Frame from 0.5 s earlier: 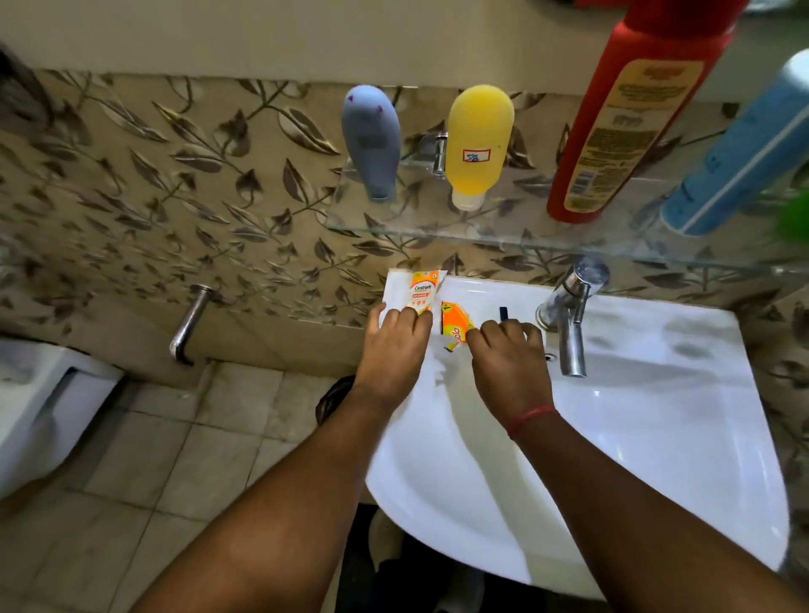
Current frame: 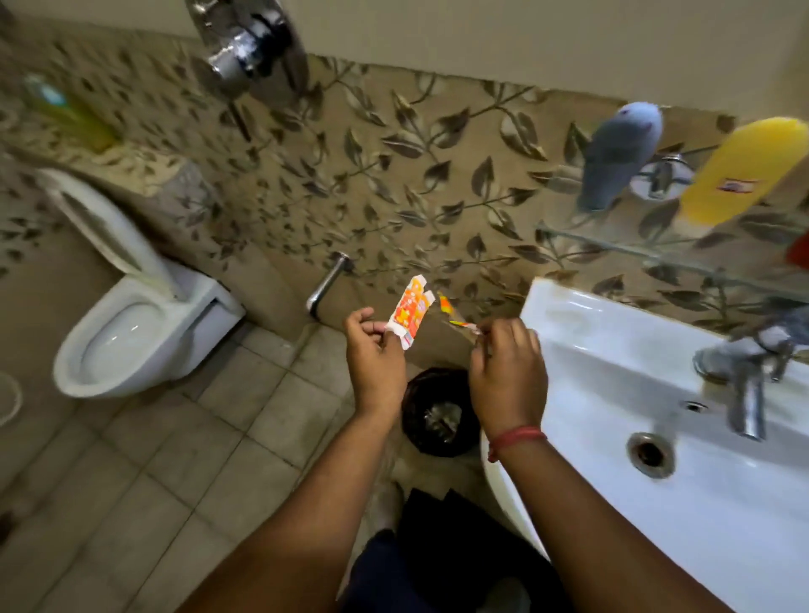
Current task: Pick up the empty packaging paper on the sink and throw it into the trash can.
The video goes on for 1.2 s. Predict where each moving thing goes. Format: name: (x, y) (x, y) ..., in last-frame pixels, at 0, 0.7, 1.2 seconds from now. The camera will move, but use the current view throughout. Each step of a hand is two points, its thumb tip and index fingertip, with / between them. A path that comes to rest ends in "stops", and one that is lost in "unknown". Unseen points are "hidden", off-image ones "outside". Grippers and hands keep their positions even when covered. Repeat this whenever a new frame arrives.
white and orange small carton: (410, 311) (394, 380) (415, 390)
orange and yellow wrapper: (458, 317) (430, 391) (428, 390)
left hand: (387, 334)/(372, 311) (382, 383)/(380, 372) (413, 387)/(407, 393)
right hand: (483, 347)/(484, 339) (443, 402)/(444, 398) (421, 413)/(435, 411)

